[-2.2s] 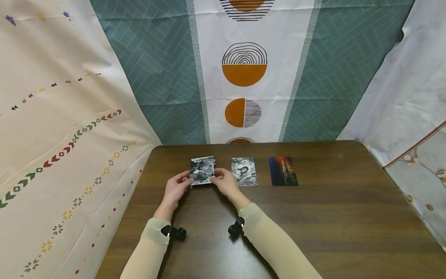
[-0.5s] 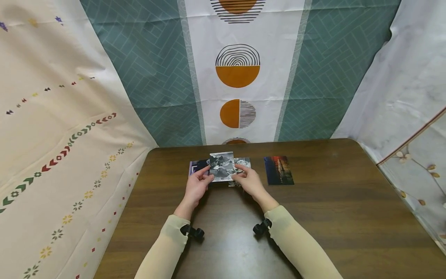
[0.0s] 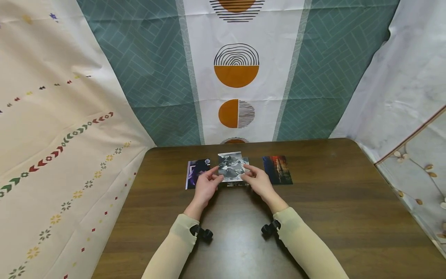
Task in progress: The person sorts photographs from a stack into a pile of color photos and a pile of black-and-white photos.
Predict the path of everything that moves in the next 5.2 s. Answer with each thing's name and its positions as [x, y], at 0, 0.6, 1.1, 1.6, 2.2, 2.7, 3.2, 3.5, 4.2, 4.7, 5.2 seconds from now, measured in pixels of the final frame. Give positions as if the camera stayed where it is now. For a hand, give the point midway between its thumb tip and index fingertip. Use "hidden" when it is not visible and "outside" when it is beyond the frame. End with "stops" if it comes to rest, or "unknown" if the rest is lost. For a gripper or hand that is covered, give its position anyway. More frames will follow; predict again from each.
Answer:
black-and-white photo with white edges: [231, 167] [237, 169] stops
left hand: [219, 172] [225, 174] [226, 175] stops

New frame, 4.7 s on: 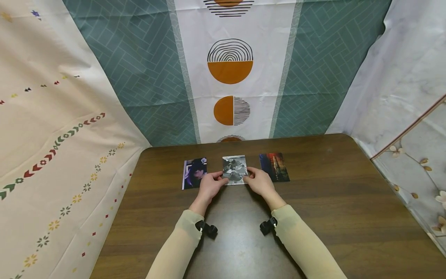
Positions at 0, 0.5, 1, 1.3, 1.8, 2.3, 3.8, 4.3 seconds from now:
left hand: [224, 176] [223, 176] [221, 178] [215, 179] [195, 180] [182, 181] stops
right hand: [243, 173] [244, 172] [244, 172] [241, 170] [219, 174] [204, 180] [200, 179] [200, 179]

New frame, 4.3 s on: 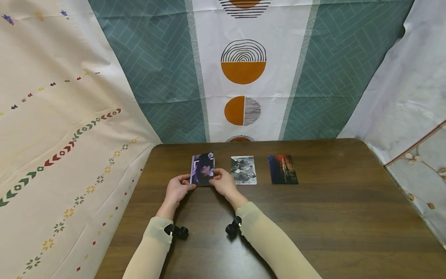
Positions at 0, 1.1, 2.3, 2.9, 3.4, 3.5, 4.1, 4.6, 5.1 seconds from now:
purple color portrait photo: [202, 169] [223, 165] [268, 164] [281, 167] stops
left hand: [190, 182] [211, 175] [257, 174] [270, 176] [273, 180] stops
right hand: [209, 177] [232, 170] [278, 169] [292, 171] stops

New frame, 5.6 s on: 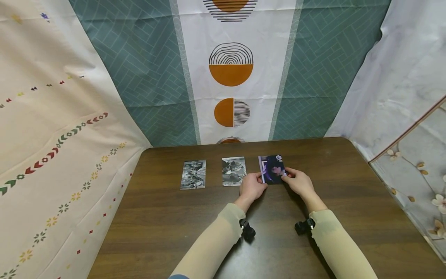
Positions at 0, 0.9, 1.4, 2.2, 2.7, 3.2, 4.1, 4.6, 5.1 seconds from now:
left hand: [263, 180] [259, 177] [241, 177] [209, 180] [185, 179] [182, 181] stops
right hand: [283, 173] [283, 168] [275, 167] [232, 174] [206, 179] [201, 179] stops

